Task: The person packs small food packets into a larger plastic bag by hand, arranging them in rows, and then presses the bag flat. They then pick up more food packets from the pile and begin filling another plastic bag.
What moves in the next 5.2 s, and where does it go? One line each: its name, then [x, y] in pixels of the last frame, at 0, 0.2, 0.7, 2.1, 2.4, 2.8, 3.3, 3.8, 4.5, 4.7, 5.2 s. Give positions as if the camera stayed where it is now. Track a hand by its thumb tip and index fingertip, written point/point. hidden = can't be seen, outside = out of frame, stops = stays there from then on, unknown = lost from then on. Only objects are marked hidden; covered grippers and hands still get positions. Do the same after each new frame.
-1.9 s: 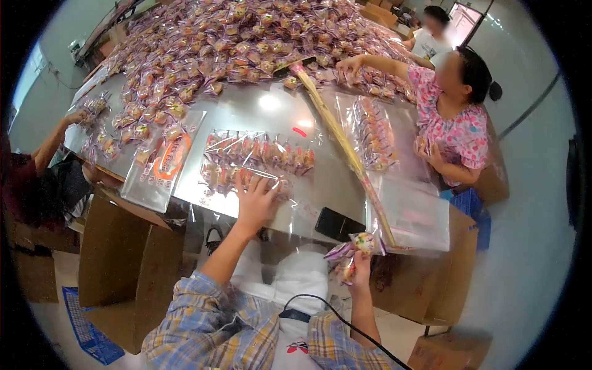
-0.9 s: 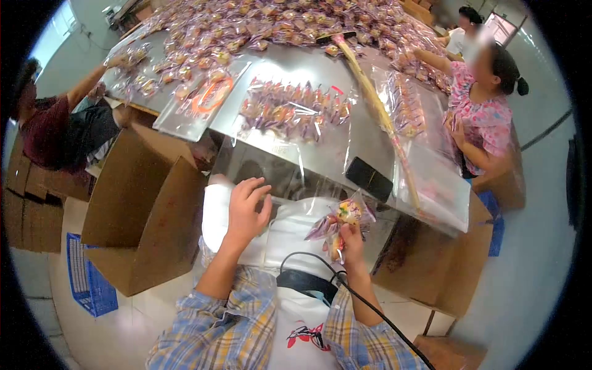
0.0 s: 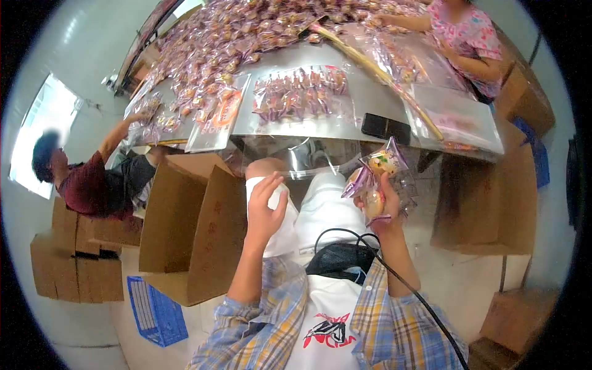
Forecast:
large clear plastic bag with rows of packets: [301, 109] [301, 109] [301, 106] [298, 102] [299, 101] [300, 101] [299, 99] stops
handful of purple-wrapped food packets: [378, 179] [386, 184] [324, 166] [317, 115] [314, 117] [311, 108] [309, 105] [309, 105] stops
left hand: [285, 192]/[282, 178] [292, 179]/[290, 165] [298, 134]/[297, 113] [283, 106]/[282, 99] [290, 111]/[288, 99] [293, 106]/[287, 103] [291, 107]/[285, 103] [289, 109]/[285, 104] [294, 109]/[292, 98] [290, 110]/[291, 97] [296, 105]/[293, 95]
right hand: [389, 172]/[366, 167] [396, 178]/[374, 171] [318, 175]/[324, 160] [307, 101]/[317, 108] [309, 104]/[316, 110] [304, 100]/[315, 105] [298, 96]/[307, 102] [295, 93]/[308, 101] [302, 107]/[317, 92] [304, 108]/[325, 88] [308, 102]/[319, 89]

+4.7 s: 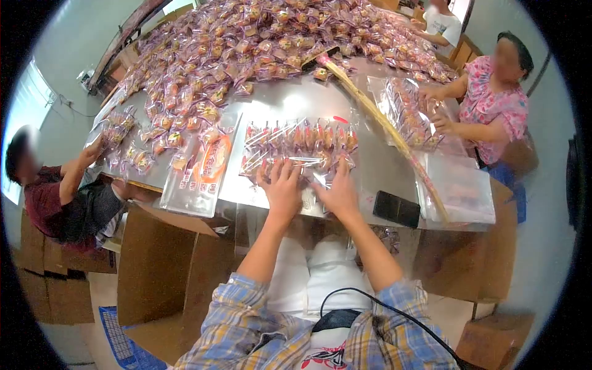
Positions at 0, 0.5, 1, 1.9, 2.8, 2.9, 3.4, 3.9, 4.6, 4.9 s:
handful of purple-wrapped food packets: [326, 173] [324, 175] [319, 178] [326, 184] [322, 186] [323, 184] [323, 179] [328, 168] [332, 164] [334, 166]
left hand: [296, 181]/[299, 165] [304, 177]/[302, 163] [306, 180]/[307, 162] [314, 176]/[308, 167] [315, 177]/[310, 175] [313, 177]/[309, 175] [309, 178]/[305, 174] [309, 180]/[304, 163] [316, 174]/[307, 152] [316, 171]/[307, 154]
right hand: [314, 183]/[340, 158] [320, 175]/[334, 159] [313, 185]/[323, 170] [325, 205]/[329, 192] [322, 180]/[334, 176] [327, 176]/[335, 174] [318, 185]/[333, 170] [323, 178]/[329, 157] [322, 177]/[333, 158] [323, 177]/[334, 165]

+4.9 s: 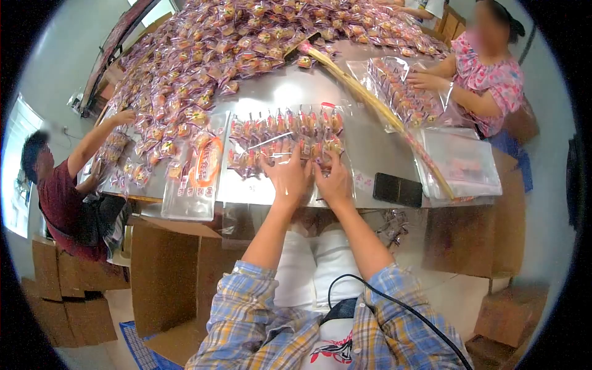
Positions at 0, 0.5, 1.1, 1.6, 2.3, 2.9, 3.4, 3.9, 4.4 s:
handful of purple-wrapped food packets: [327, 154] [327, 154] [323, 165] stops
left hand: [308, 161]/[297, 144] [308, 164]/[300, 144] [265, 185]/[259, 172] [255, 171]/[248, 154] [269, 174]/[265, 158] [285, 170]/[276, 151] [292, 163]/[289, 143] [294, 168]/[289, 145] [295, 173]/[288, 151]
right hand: [317, 166]/[326, 152] [314, 167]/[322, 147] [314, 169]/[324, 162] stops

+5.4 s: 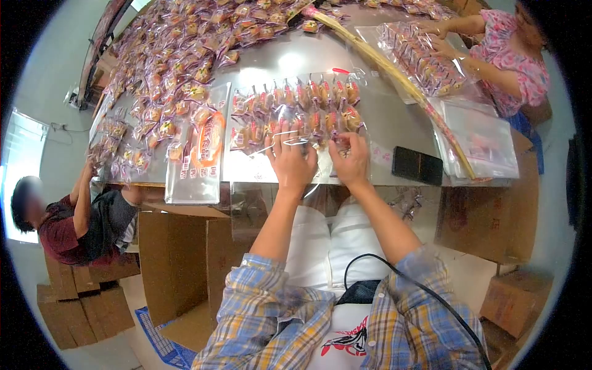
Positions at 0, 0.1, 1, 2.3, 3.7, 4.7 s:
handful of purple-wrapped food packets: [341, 142] [341, 143] [341, 144] [312, 164] [323, 144] [312, 140]
left hand: [309, 145]/[296, 124] [308, 145]/[296, 124] [309, 147]/[299, 125] [310, 147]/[299, 127] [306, 144]/[295, 130] [320, 153]/[296, 124]
right hand: [329, 144]/[340, 137] [329, 144]/[340, 138] [330, 144]/[341, 138] [300, 169]/[309, 147] [329, 137]/[342, 128] [326, 137]/[322, 119]

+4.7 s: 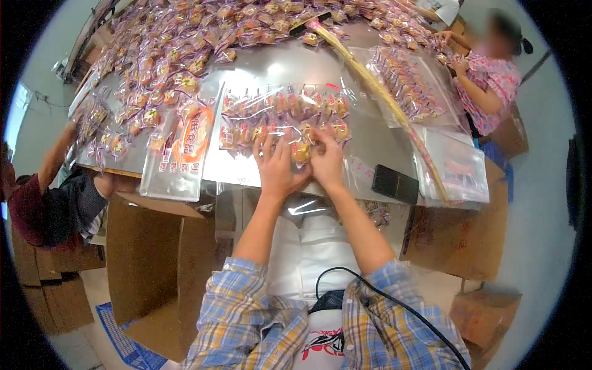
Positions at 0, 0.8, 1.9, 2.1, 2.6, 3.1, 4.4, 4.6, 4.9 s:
left hand: [307, 162]/[289, 131] [300, 161]/[285, 136] [302, 159]/[291, 135] [301, 163]/[295, 140] [283, 155]/[282, 143] [282, 147]/[282, 136] [290, 140]/[291, 124] [289, 137]/[289, 119] [297, 138]/[295, 113]
right hand: [315, 148]/[313, 130] [318, 144]/[322, 133] [310, 159]/[297, 144] [311, 155]/[312, 137] [305, 156]/[307, 129] [302, 147]/[308, 124] [300, 143]/[303, 119] [301, 144]/[302, 120] [306, 153]/[309, 124]

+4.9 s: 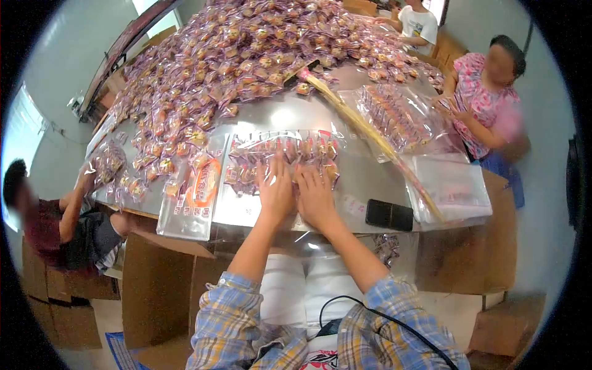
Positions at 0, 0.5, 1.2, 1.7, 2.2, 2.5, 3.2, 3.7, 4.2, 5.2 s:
large clear plastic bag with rows of packets: [283, 172] [284, 175] [282, 172] [280, 172] [282, 176] [284, 186] [282, 187] [289, 188] stops
left hand: [292, 183]/[288, 161] [298, 187]/[300, 165] [307, 185]/[307, 167] [306, 184]/[305, 166] [317, 192]/[314, 166] [314, 193]/[317, 173] [332, 192]/[334, 176] [318, 214]/[319, 192] [272, 209]/[269, 185] [270, 209]/[256, 189]
right hand: [301, 195]/[300, 170] [315, 192]/[313, 175] [324, 185]/[332, 166] [318, 184]/[324, 167] [315, 231]/[320, 211] [319, 238]/[324, 221] [345, 224]/[350, 223] [363, 212]/[368, 218] [287, 218]/[287, 196] [290, 204]/[296, 191]

